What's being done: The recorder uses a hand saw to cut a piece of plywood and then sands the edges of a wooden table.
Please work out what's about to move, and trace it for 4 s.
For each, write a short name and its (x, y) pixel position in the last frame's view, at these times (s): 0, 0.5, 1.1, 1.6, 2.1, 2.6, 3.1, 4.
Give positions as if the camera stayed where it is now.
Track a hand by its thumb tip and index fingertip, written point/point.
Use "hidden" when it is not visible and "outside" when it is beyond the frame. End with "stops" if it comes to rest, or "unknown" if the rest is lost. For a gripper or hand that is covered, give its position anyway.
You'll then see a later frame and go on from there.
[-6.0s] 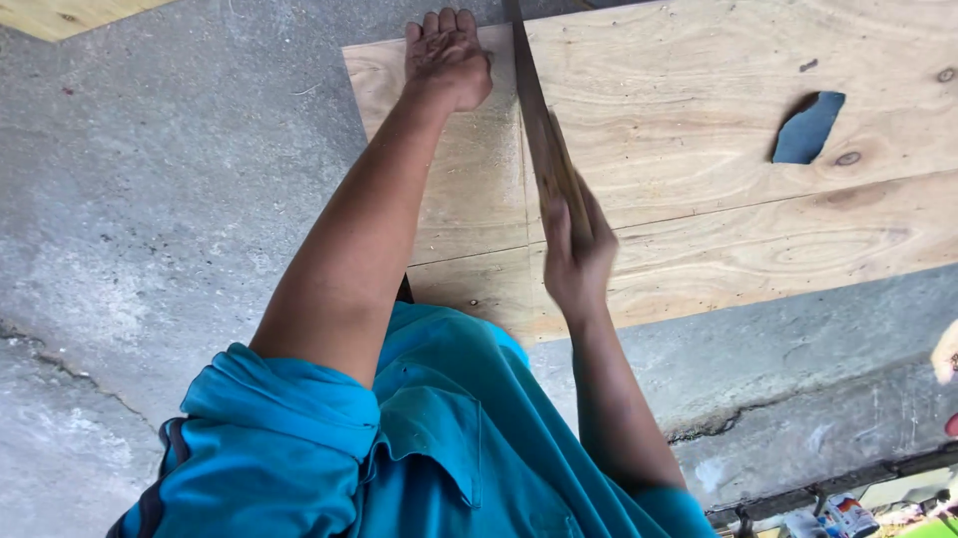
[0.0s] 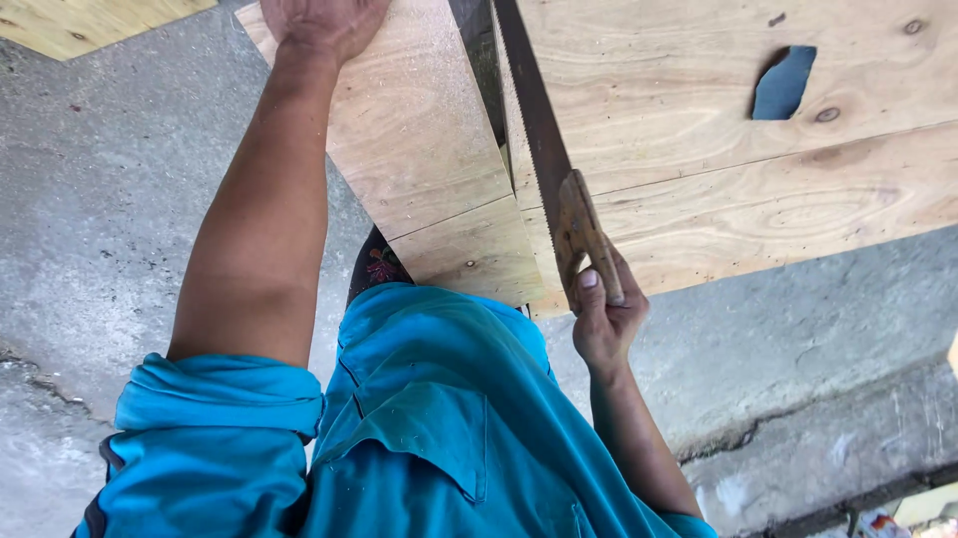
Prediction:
hand saw with wooden handle: (551, 164) (599, 241) (449, 231) (83, 308) (203, 319) (239, 325) (353, 330) (546, 442)
narrow plywood offcut: (416, 142) (424, 169) (152, 204) outside outside outside outside outside
left hand: outside/(356, 7) outside (47, 102)/outside outside outside outside (202, 252)/(200, 251) (526, 191)/(531, 183)
right hand: (594, 271)/(596, 240) (625, 356)/(639, 314) (493, 353)/(514, 302) (133, 395)/(163, 353) (191, 392)/(235, 363) (219, 394)/(262, 373) (334, 421)/(370, 399) (474, 468)/(489, 446)

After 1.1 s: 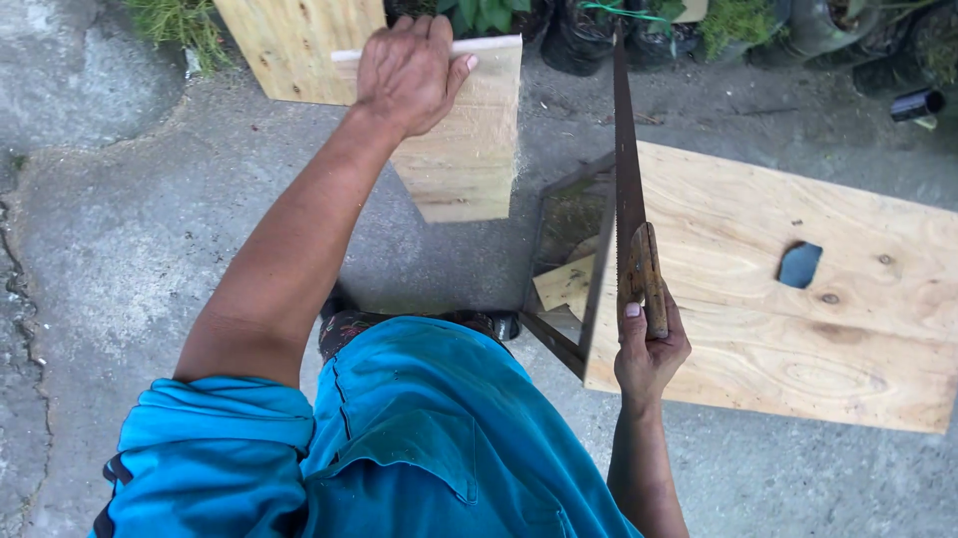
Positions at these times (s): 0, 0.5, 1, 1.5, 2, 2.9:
hand saw with wooden handle: (632, 209) (343, 188) (370, 250) (387, 268) (511, 276) (613, 453)
narrow plywood offcut: (457, 134) (259, 38) (273, 28) (304, 16) (301, 45) (301, 45)
left hand: (473, 59)/(437, 40) (263, 17)/(252, 4) (253, 0)/outside (267, 19)/outside (326, 238)/(318, 238) (629, 253)/(633, 248)
right hand: (634, 304)/(651, 279) (351, 252)/(375, 238) (344, 293)/(377, 291) (359, 306)/(390, 309) (472, 338)/(499, 338) (555, 444)/(560, 442)

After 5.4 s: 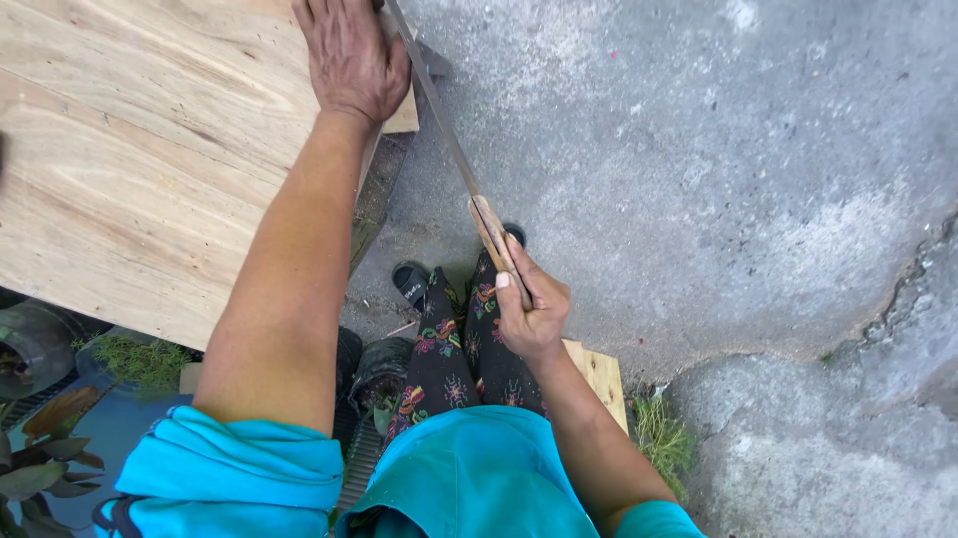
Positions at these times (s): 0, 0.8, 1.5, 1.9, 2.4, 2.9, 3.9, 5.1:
hand saw with wooden handle: (458, 157) (466, 179) (466, 180) (468, 191) (461, 181) (457, 177) (435, 107) (452, 138)
right hand: (508, 282)/(516, 247) (515, 313)/(525, 277) (516, 315)/(525, 281) (511, 316)/(520, 283) (506, 307)/(516, 273) (506, 317)/(517, 283) (488, 244)/(501, 209) (504, 282)/(519, 247)

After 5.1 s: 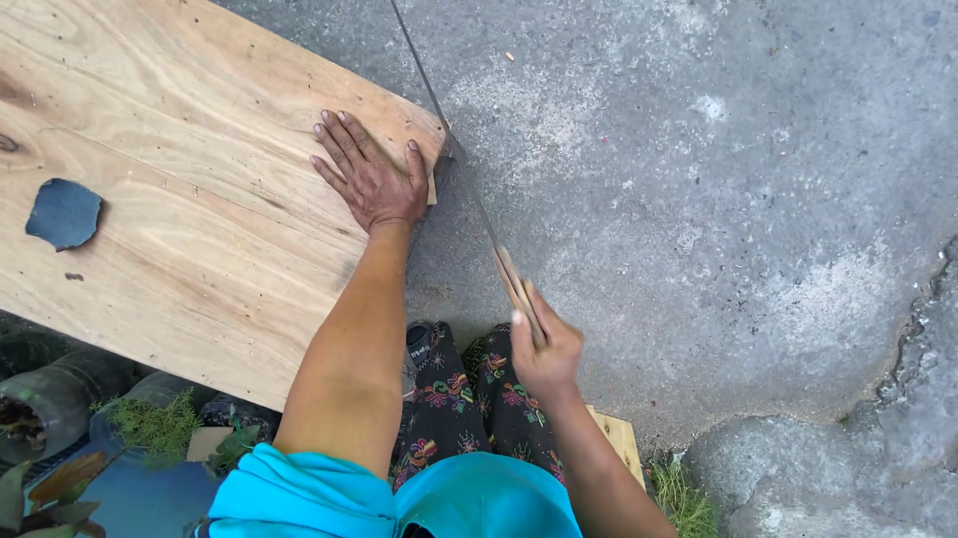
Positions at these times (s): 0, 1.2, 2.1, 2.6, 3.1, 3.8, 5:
hand saw with wooden handle: (473, 191) (487, 202) (460, 149) (431, 79) (457, 137) (449, 113) (418, 41)
left hand: (411, 144)/(337, 113) (416, 144)/(341, 112) (417, 143)/(343, 112) (417, 145)/(343, 113) (420, 142)/(345, 110) (416, 143)/(344, 110) (413, 142)/(362, 101)
right hand: (519, 312)/(531, 281) (532, 321)/(545, 285) (506, 272)/(519, 236) (481, 218)/(493, 184) (510, 265)/(519, 236) (505, 237)/(513, 207) (501, 145)/(500, 112)

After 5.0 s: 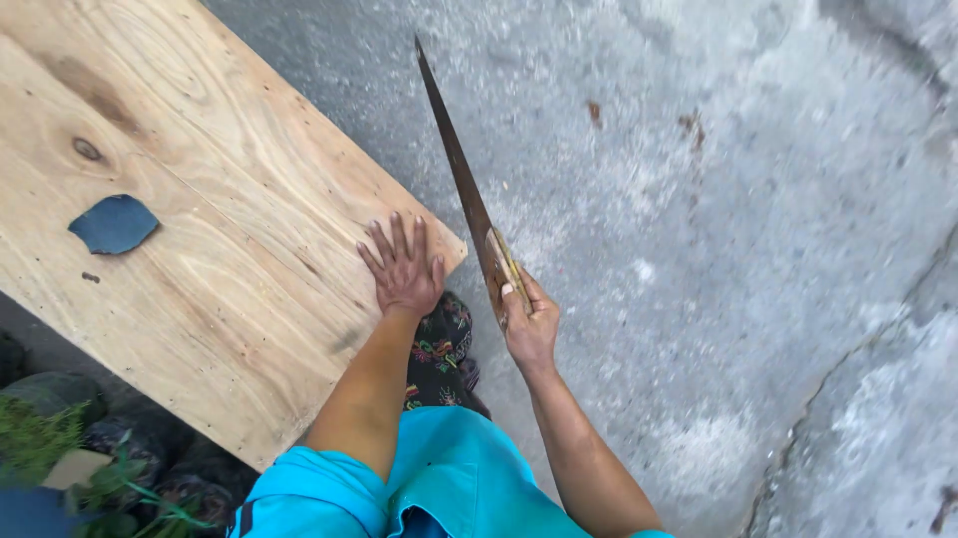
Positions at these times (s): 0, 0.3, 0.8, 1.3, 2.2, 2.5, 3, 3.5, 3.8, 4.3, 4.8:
hand saw with wooden handle: (473, 202) (461, 167) (405, 53) outside outside outside outside outside outside outside outside
left hand: (438, 255)/(410, 215) (437, 249)/(421, 211) (481, 236)/(477, 231) (388, 112)/(321, 113) outside outside outside outside outside outside outside
right hand: (510, 286)/(514, 262) (523, 252)/(526, 224) (504, 118)/(493, 93) outside outside outside outside outside outside outside outside

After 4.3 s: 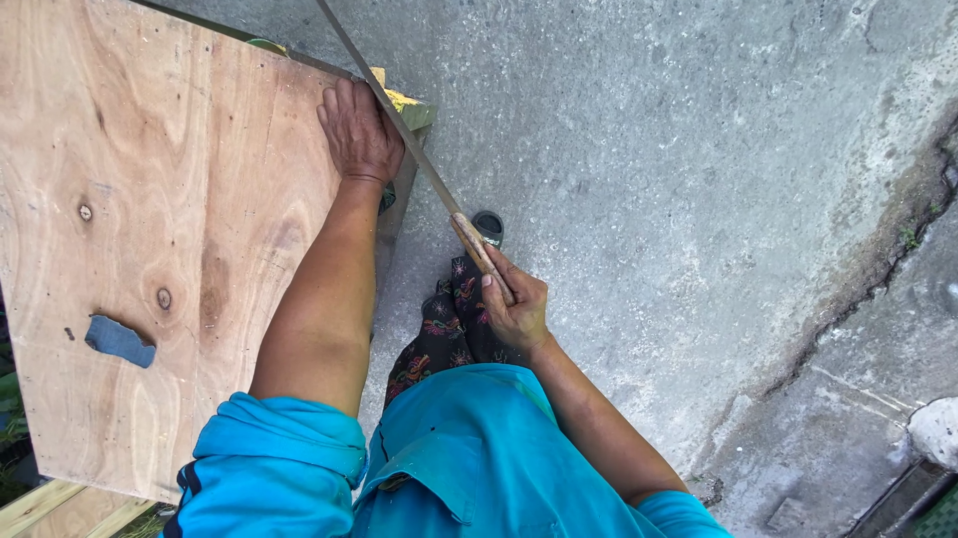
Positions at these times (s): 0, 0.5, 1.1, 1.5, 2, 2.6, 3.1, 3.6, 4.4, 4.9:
hand saw with wooden handle: (424, 164) (419, 159) (403, 139) (422, 155) (426, 174) (422, 158) (448, 194) (448, 198) (400, 126) (439, 176)
right hand: (486, 277)/(488, 246) (477, 267)/(481, 236) (456, 245)/(460, 213) (478, 254)/(483, 224) (475, 273)/(482, 246) (473, 256)/(478, 228) (501, 296)/(508, 269) (501, 306)/(508, 278) (465, 245)/(471, 214) (495, 287)/(501, 261)

